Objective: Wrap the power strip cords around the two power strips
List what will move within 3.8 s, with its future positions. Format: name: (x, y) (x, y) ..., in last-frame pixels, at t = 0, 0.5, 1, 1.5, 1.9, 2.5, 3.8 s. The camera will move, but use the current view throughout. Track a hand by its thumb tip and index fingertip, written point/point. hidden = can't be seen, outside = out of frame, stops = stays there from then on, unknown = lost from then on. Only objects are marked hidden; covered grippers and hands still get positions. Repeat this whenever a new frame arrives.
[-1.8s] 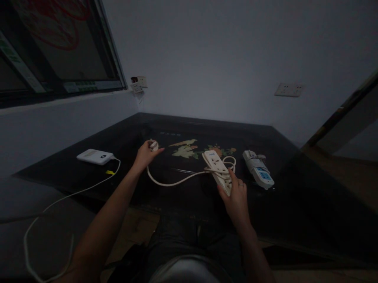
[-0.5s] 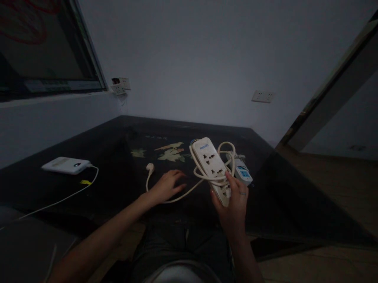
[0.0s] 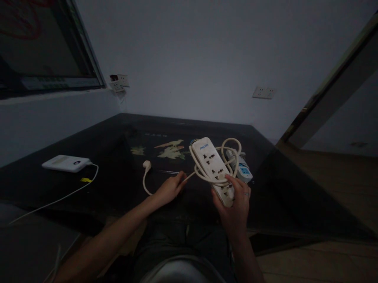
white Philips power strip with cord: (214, 169) (213, 169) (213, 169) (205, 179) (204, 180) (203, 178) (212, 173)
left hand: (187, 181)/(187, 184) (191, 191)/(192, 193) (193, 192)/(195, 193) (184, 184)/(188, 183) (185, 184)/(188, 183) (186, 183)/(188, 182) (136, 158)/(142, 153)
right hand: (216, 189)/(225, 176) (214, 188)/(224, 174) (214, 189)/(225, 174) (207, 195)/(214, 181) (204, 195)/(214, 178) (204, 193)/(216, 176) (214, 188)/(228, 172)

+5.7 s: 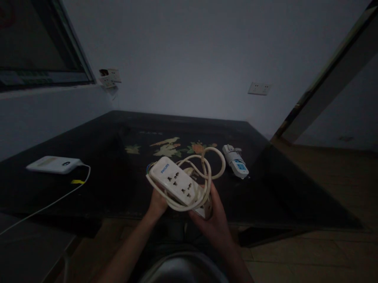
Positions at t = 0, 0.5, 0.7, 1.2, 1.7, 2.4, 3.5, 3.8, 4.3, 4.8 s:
white Philips power strip with cord: (179, 186) (186, 180) (188, 176) (185, 175) (189, 183) (187, 185) (185, 189) (185, 185) (199, 203) (191, 191)
right hand: (191, 208)/(205, 178) (194, 200)/(208, 174) (195, 198)/(211, 174) (205, 193)/(207, 177) (203, 185)/(208, 180) (211, 183)/(211, 181) (213, 177)/(221, 181) (220, 186)/(224, 180) (202, 193)/(192, 181) (206, 190)/(198, 186)

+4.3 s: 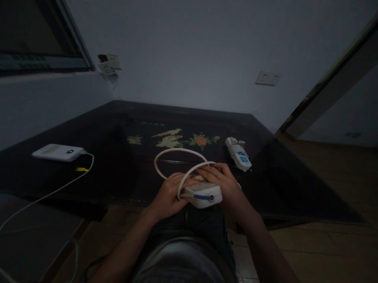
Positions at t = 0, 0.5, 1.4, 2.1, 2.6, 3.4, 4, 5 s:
white Philips power strip with cord: (201, 193) (193, 182) (181, 170) (176, 165) (177, 170) (180, 173) (182, 177) (180, 173)
left hand: (189, 196)/(200, 183) (190, 191)/(190, 177) (181, 175)/(176, 166) (175, 162)/(173, 158) (180, 164)/(180, 162) (178, 166)/(174, 162) (236, 106)/(245, 78) (203, 104)/(209, 96)
right hand: (204, 183)/(194, 172) (207, 181)/(200, 176) (226, 169)/(224, 166) unknown

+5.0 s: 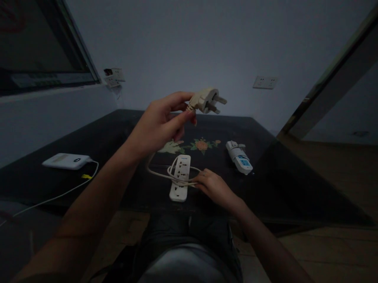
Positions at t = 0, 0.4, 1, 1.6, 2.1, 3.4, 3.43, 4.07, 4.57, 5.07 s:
white Philips power strip with cord: (181, 178) (183, 181) (186, 179) (190, 186) (193, 187) (203, 195) (203, 195) (202, 196) (186, 187) (185, 186)
left hand: (198, 113)/(203, 104) (185, 164)/(190, 164) (185, 174)/(189, 178) (186, 179)/(187, 184) (196, 184)/(197, 182) (199, 187)/(207, 180) (199, 188)/(207, 179) (199, 184)/(205, 180) (190, 178)/(193, 175) (191, 169)/(195, 164)
right hand: (196, 185)/(191, 184) (197, 184)/(195, 183) (201, 180)/(197, 179) (202, 182)/(195, 176) (199, 204)/(201, 182) (217, 194)/(218, 189) (218, 194)/(219, 189) (269, 225)/(265, 222) (329, 210)/(324, 208) unknown

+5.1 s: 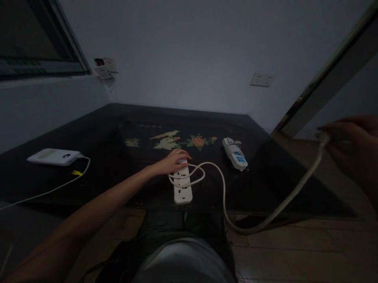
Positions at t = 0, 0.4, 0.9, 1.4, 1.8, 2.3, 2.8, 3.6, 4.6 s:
white Philips power strip with cord: (182, 182) (180, 180) (176, 184) (172, 186) (180, 181) (179, 179) (200, 175) (220, 180) (213, 176)
left hand: (188, 165)/(192, 161) (200, 139)/(203, 137) (239, 123)/(247, 120) (239, 94)/(236, 103) (150, 35)/(153, 35) (109, 41)/(114, 46) (123, 84)/(125, 86) (157, 145)/(156, 146) (163, 147)/(160, 151)

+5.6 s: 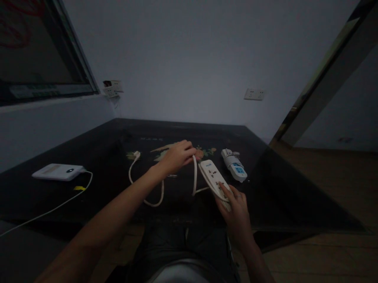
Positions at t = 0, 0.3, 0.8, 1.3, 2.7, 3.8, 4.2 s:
white Philips power strip with cord: (216, 183) (233, 174) (280, 136) (222, 151) (191, 187) (183, 201) (186, 207)
left hand: (197, 158)/(193, 158) (192, 154)/(187, 157) (200, 151)/(197, 150) (210, 177)/(219, 162) (193, 192)/(194, 178) (178, 202)/(182, 192) (180, 212)/(188, 197)
right hand: (219, 199)/(219, 183) (233, 190)/(237, 175) (278, 161)/(290, 137) (230, 175)/(231, 151) (224, 151)/(223, 157) (237, 141)/(238, 145) (236, 145)/(239, 149)

